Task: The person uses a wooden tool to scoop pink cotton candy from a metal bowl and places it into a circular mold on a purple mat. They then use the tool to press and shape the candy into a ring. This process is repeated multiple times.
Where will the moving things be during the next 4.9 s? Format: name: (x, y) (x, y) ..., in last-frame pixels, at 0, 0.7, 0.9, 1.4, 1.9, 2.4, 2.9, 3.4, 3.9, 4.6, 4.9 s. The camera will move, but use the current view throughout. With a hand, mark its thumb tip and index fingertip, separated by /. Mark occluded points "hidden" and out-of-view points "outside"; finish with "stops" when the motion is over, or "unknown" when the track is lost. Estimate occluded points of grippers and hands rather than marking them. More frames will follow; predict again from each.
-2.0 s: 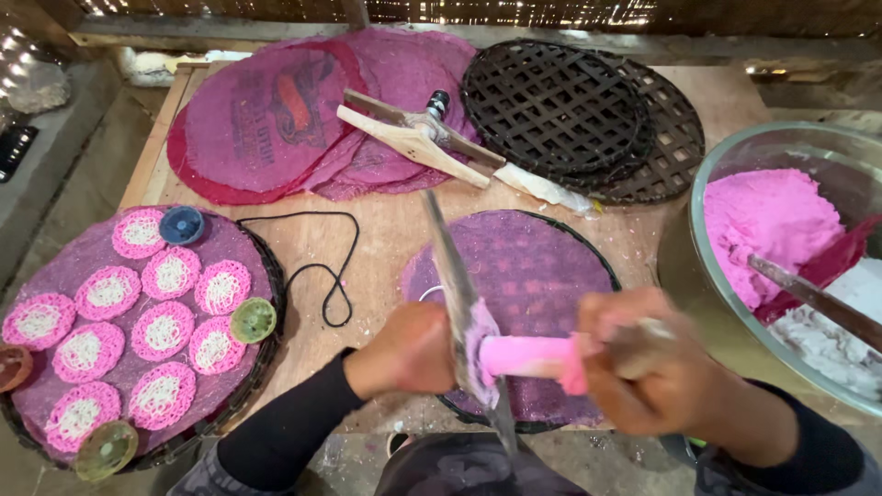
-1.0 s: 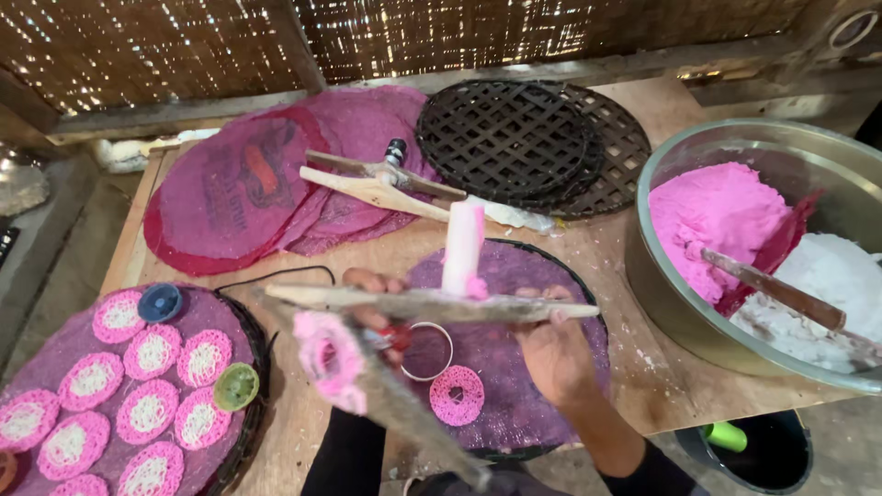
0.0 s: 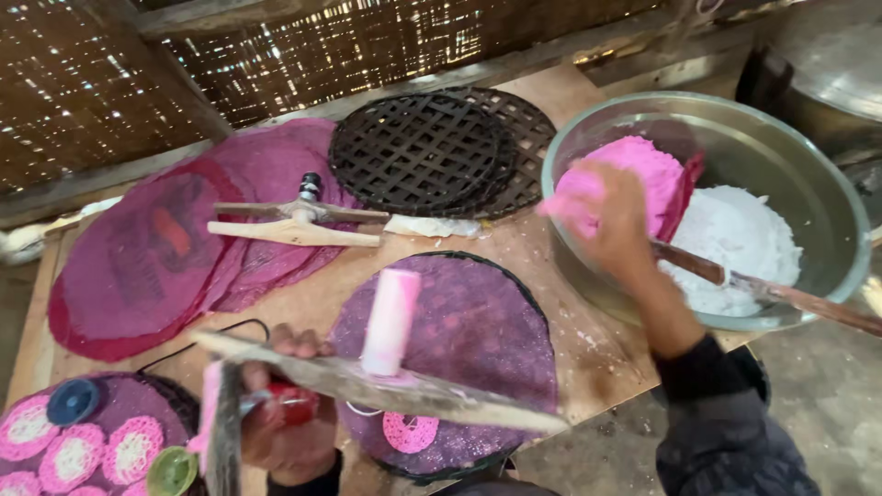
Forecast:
wooden press handle with metal barrel: (223, 420) (234, 463) (262, 448) (278, 434) (428, 311) (404, 319) (367, 305) (233, 366) (317, 371) (375, 407) (375, 361)
wooden plunger with white piston: (382, 383) (291, 358) (306, 350) (315, 341) (360, 271) (325, 285) (295, 297) (379, 377) (494, 305) (405, 371) (394, 325)
long spatula with wooden handle: (682, 258) (727, 227) (672, 194) (691, 215) (708, 276) (555, 368) (500, 359) (669, 267) stops
left hand: (279, 410)/(269, 395) (225, 386)/(257, 380) (247, 391)/(257, 358) (265, 356)/(288, 355) (415, 300)/(394, 287) (395, 296)/(370, 298) (356, 281)/(321, 288) (272, 388)/(295, 364) (348, 352)/(331, 346) (414, 409)/(387, 386) (162, 379)/(229, 300)
right hand: (567, 220)/(558, 207) (697, 228)/(702, 233) (652, 188)/(652, 192) (639, 222)/(649, 221) (691, 280)/(691, 271) (534, 378)/(519, 343) (514, 378)/(516, 367) (559, 298)/(561, 282) (507, 314)/(474, 305) (423, 422)/(416, 351) (438, 341)/(434, 356)

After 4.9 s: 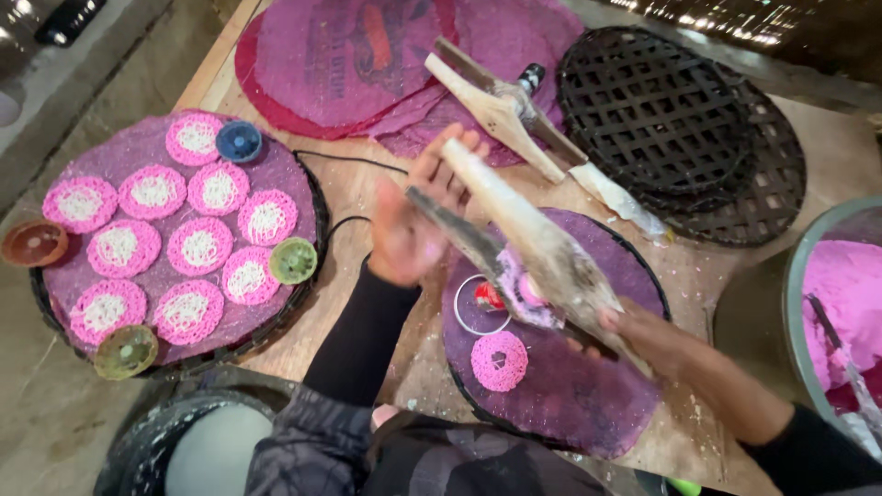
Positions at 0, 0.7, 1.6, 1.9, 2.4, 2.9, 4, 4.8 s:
wooden press handle with metal barrel: (513, 282) (473, 294) (479, 296) (482, 310) (479, 290) (432, 290) (416, 269) (482, 304)
wooden plunger with white piston: (554, 265) (498, 279) (487, 277) (502, 291) (499, 271) (445, 258) (425, 234) (502, 276)
thin white ring mold: (482, 304) (482, 304) (482, 304) (482, 304) (482, 304) (479, 306) (526, 360) (526, 360)
round woven tray with purple mesh mat: (557, 331) (557, 331) (557, 331) (557, 331) (557, 331) (557, 331) (564, 327) (582, 323)
left hand: (402, 183)/(466, 146) (377, 202)/(396, 232) (372, 202)/(381, 231) (388, 218)/(397, 246) (497, 304)/(504, 267) (471, 279)/(459, 242) (457, 259)/(450, 238) (531, 307)/(526, 278)
right hand: (597, 311)/(564, 315) (532, 299)/(544, 331) (518, 298)/(549, 324) (538, 310)/(564, 337) (561, 298)/(549, 323) (468, 326)/(493, 276) (451, 363)/(463, 345) (660, 414)/(661, 407)

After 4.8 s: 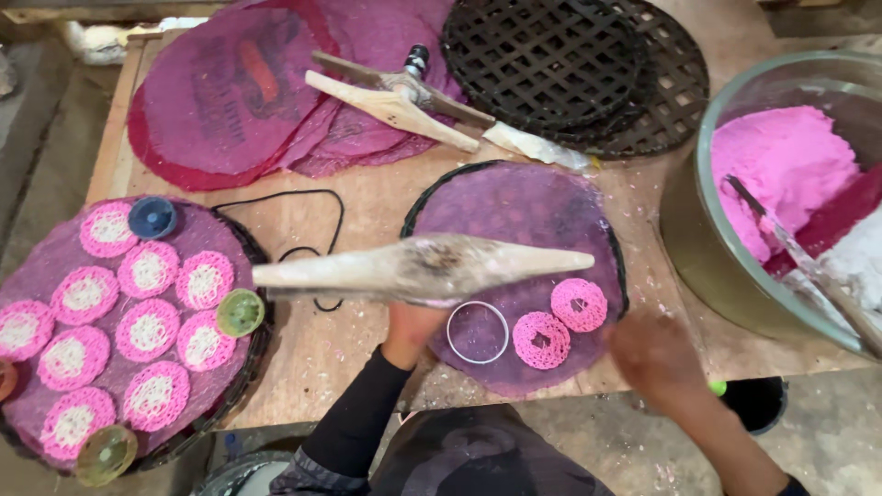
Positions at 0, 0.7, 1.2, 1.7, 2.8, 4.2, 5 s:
wooden press handle with metal barrel: (420, 299) (514, 318) (516, 328) (343, 250) (342, 255) (345, 319) (343, 313)
wooden plunger with white piston: (430, 266) (574, 289) (720, 211) (505, 266) (502, 235) (394, 234) (381, 234)
long spatula with wooden handle: (805, 263) (805, 263) (805, 263) (805, 263) (805, 263) (805, 263) (834, 263)
left hand: (466, 284)/(453, 259) (518, 321)/(516, 297) (566, 361)/(565, 322) (378, 251)/(394, 222) (390, 253)/(389, 208) (345, 282)/(330, 250) (318, 245)/(335, 236)
right hand: (614, 338)/(615, 332) (543, 230)/(556, 198) outside (651, 228)/(642, 208) (739, 192)/(737, 177) (634, 185)/(628, 174) (797, 259)/(815, 232)

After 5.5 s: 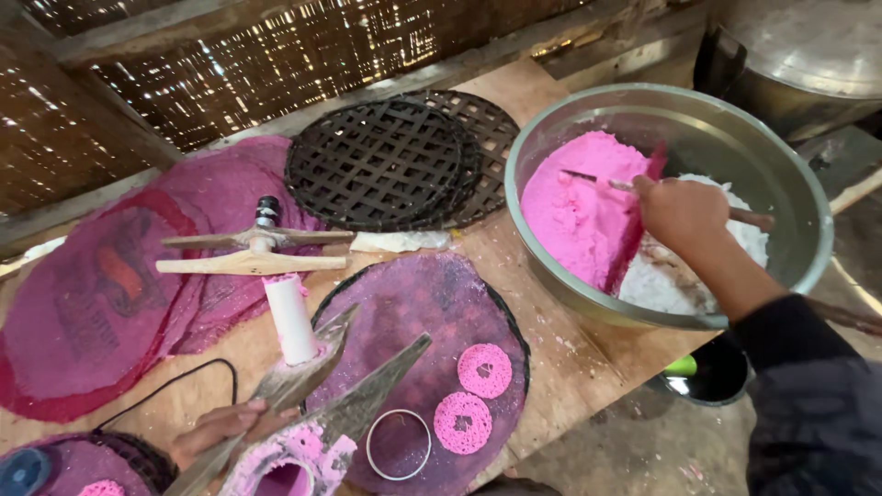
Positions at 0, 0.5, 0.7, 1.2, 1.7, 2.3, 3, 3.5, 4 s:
wooden press handle with metal barrel: (287, 471) (302, 460) (305, 459) (428, 357) (336, 337) (333, 348) (227, 360) (241, 367) (369, 434)
wooden plunger with white piston: (299, 372) (314, 358) (316, 354) (361, 313) (269, 324) (271, 333) (345, 323) (440, 403) (478, 371)
long spatula with wooden handle: (668, 200) (667, 234) (682, 281) (612, 354) (531, 374) (502, 359) (655, 243) (632, 254) (632, 254)
left hand: (255, 443)/(248, 420) (285, 447)/(296, 398) (317, 439)/(310, 396) (413, 346)/(399, 343) (351, 326)/(310, 322) (317, 316)/(288, 325) (290, 346)/(282, 325) (294, 370)/(298, 337) (410, 451)/(382, 415)
right hand: (648, 193)/(646, 190) (627, 241)/(619, 228) (660, 279)/(653, 263) (623, 365)/(598, 330) (556, 391)/(529, 349) (517, 388)/(498, 357) (644, 256)/(650, 251) (446, 367)/(373, 392) (476, 410)/(461, 343)

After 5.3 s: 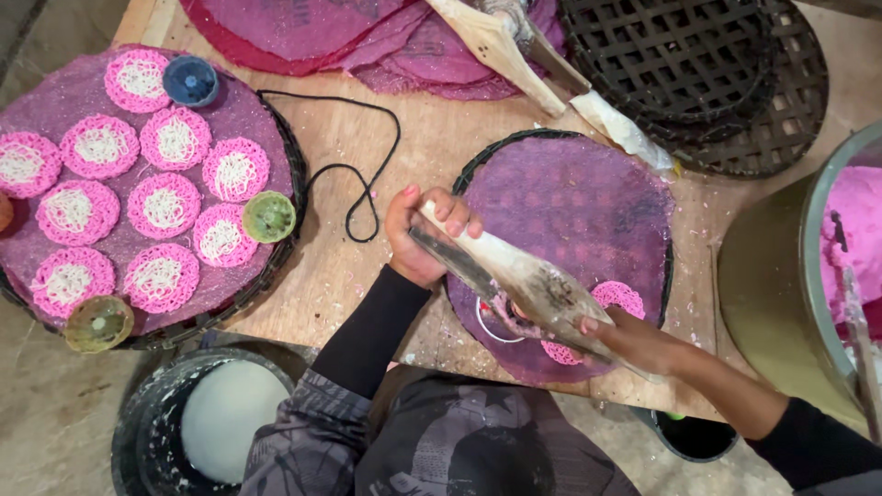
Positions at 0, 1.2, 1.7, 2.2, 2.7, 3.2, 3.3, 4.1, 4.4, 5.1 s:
wooden press handle with metal barrel: (503, 300) (497, 300) (553, 289) (466, 264) (469, 270) (475, 268) (475, 269) (426, 290) (452, 307) (532, 315)
wooden plunger with white piston: (549, 292) (518, 286) (602, 278) (497, 231) (499, 237) (505, 235) (504, 239) (442, 256) (465, 271) (705, 353)
left hand: (410, 186)/(435, 219) (393, 185)/(399, 219) (491, 264)/(545, 213) (517, 273)/(508, 236) (518, 276)/(509, 245) (523, 279)/(512, 245) (522, 280)/(513, 246) (478, 276)/(451, 238) (524, 297)/(503, 262) (520, 341)/(521, 312)
right hand: (583, 323)/(587, 322) (551, 319)/(590, 348) (631, 327)/(623, 342) (535, 320)/(541, 307) (537, 326)/(539, 304) (507, 347)/(522, 283) (505, 345)/(517, 279) (637, 222)/(615, 185) (814, 248)/(725, 191) (698, 302)/(726, 252)

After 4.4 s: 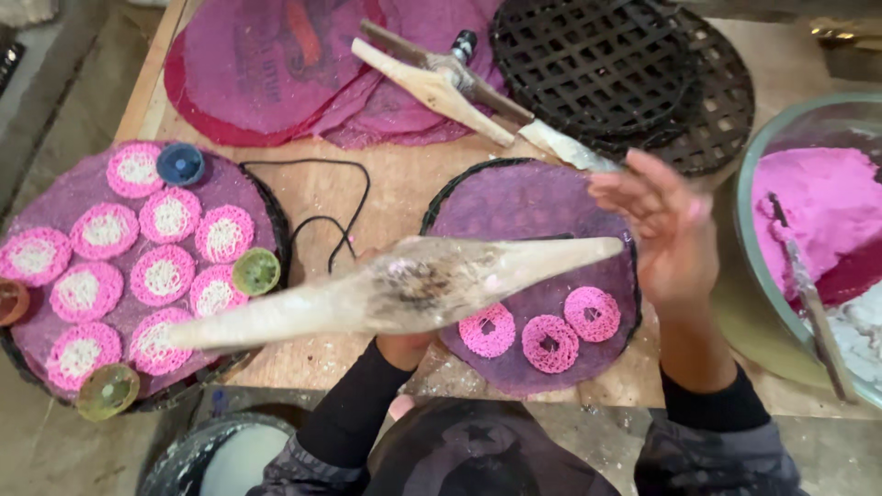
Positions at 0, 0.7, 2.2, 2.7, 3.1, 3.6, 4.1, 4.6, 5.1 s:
wooden press handle with metal barrel: (407, 320) (482, 317) (407, 235) (368, 253) (350, 282) (371, 299) (545, 243) (584, 234) (517, 240)
wooden plunger with white piston: (413, 285) (603, 313) (545, 307) (520, 245) (478, 236) (457, 218) (512, 177) (525, 172) (468, 190)
long spatula with wooden handle: (809, 295) (809, 295) (809, 295) (809, 295) (867, 256) outside outside (753, 324) (612, 315)
left hand: (471, 302)/(446, 272) (475, 343)/(471, 316) (453, 263)/(441, 246) (419, 248)/(419, 222) (394, 269)/(393, 229) (414, 273)/(392, 211) (554, 197)/(523, 177) (585, 224)/(560, 227) (505, 186)/(487, 180)
right hand: (671, 209)/(604, 178) (592, 271)/(596, 223) (625, 299)/(595, 300) (773, 214)/(782, 199) (822, 249)/(834, 246) (841, 215)/(837, 215) outside/(881, 296) (688, 311)/(693, 274) (616, 334)/(616, 317)

